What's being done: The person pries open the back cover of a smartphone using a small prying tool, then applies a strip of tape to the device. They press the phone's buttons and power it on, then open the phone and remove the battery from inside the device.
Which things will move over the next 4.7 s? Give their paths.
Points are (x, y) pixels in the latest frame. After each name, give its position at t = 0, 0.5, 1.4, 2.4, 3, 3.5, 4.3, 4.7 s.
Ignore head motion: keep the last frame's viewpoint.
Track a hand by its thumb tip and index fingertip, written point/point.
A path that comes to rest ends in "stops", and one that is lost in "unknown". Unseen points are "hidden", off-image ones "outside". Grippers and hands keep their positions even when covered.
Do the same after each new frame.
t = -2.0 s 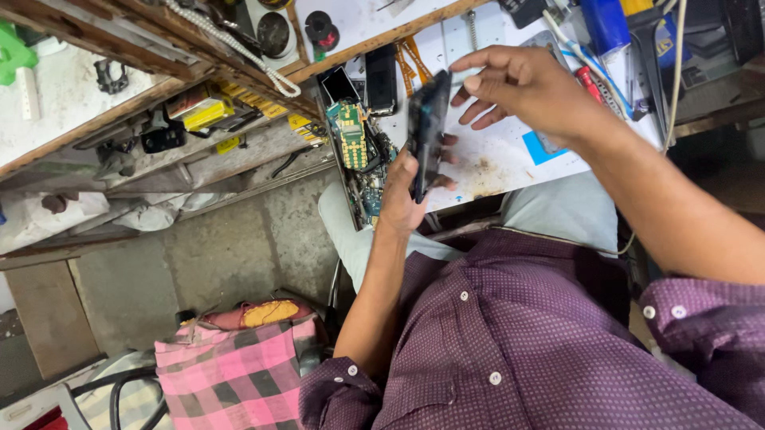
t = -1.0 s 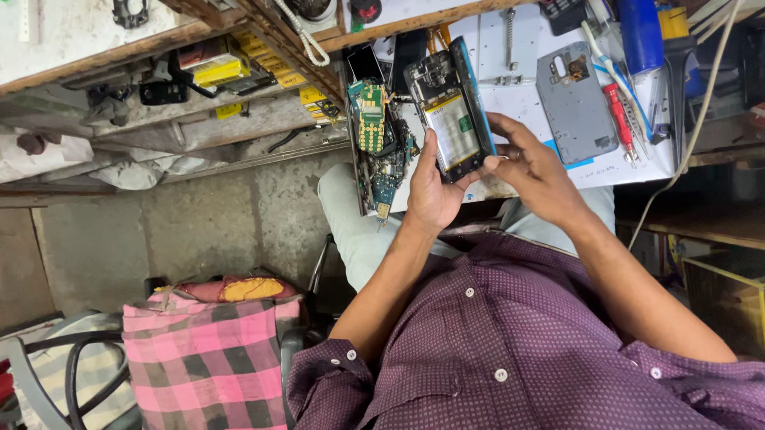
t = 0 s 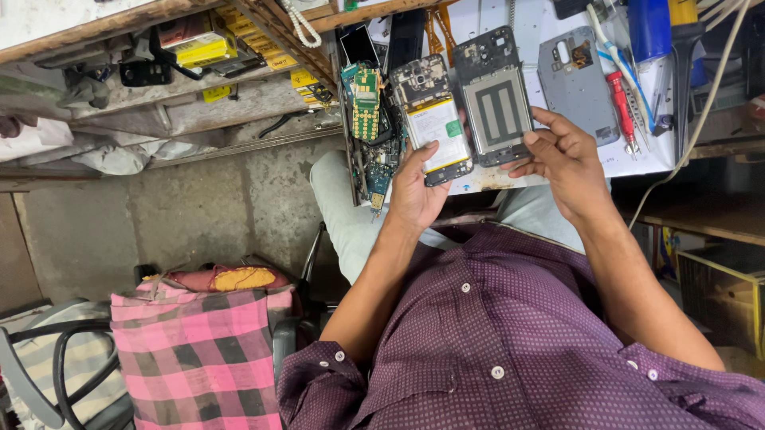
opened smartphone with exposed battery: (433, 119) (399, 133) (441, 145) (476, 146) (477, 148) (473, 144) (474, 133) (473, 132)
black phone mid-frame housing: (495, 97) (521, 87) (470, 80) (477, 63) stops
left hand: (435, 145)/(441, 112) (408, 150)/(408, 119) (450, 163)/(446, 139) (479, 166)/(479, 138) (479, 168)/(480, 140) (476, 165)/(477, 138) (476, 157)/(477, 129) (475, 156)/(476, 128)
right hand: (530, 136)/(523, 112) (546, 131)/(540, 109) (493, 133)/(498, 103) (495, 109)/(493, 86) (522, 94)/(524, 69) (499, 136)/(499, 121) (495, 127)/(497, 111) (492, 123)/(494, 110)

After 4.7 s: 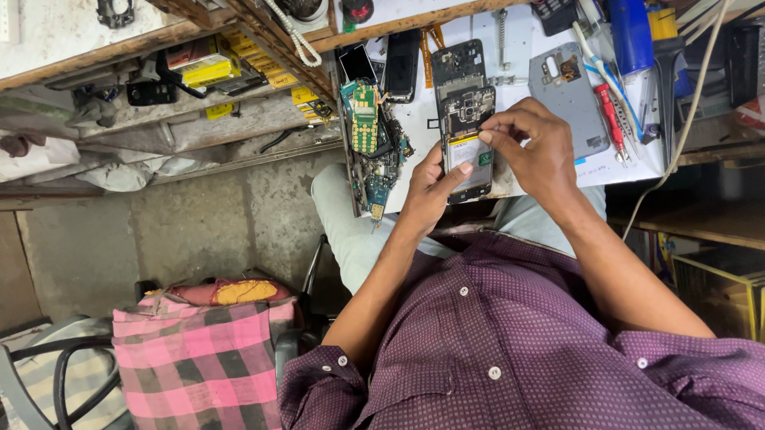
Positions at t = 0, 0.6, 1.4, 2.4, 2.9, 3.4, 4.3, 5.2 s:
left hand: (470, 167)/(470, 140) (472, 168)/(473, 141) (468, 165)/(469, 140) (462, 160)/(465, 138) (454, 145)/(458, 129) (462, 148)/(463, 138) (457, 147)/(454, 134) (463, 145)/(457, 126)
right hand: (485, 136)/(487, 123) (488, 139)/(493, 125) (491, 131)/(492, 120) (487, 137)/(495, 113) (486, 156)/(482, 130) (485, 156)/(481, 142) (481, 170)/(479, 156) (480, 168)/(481, 152)

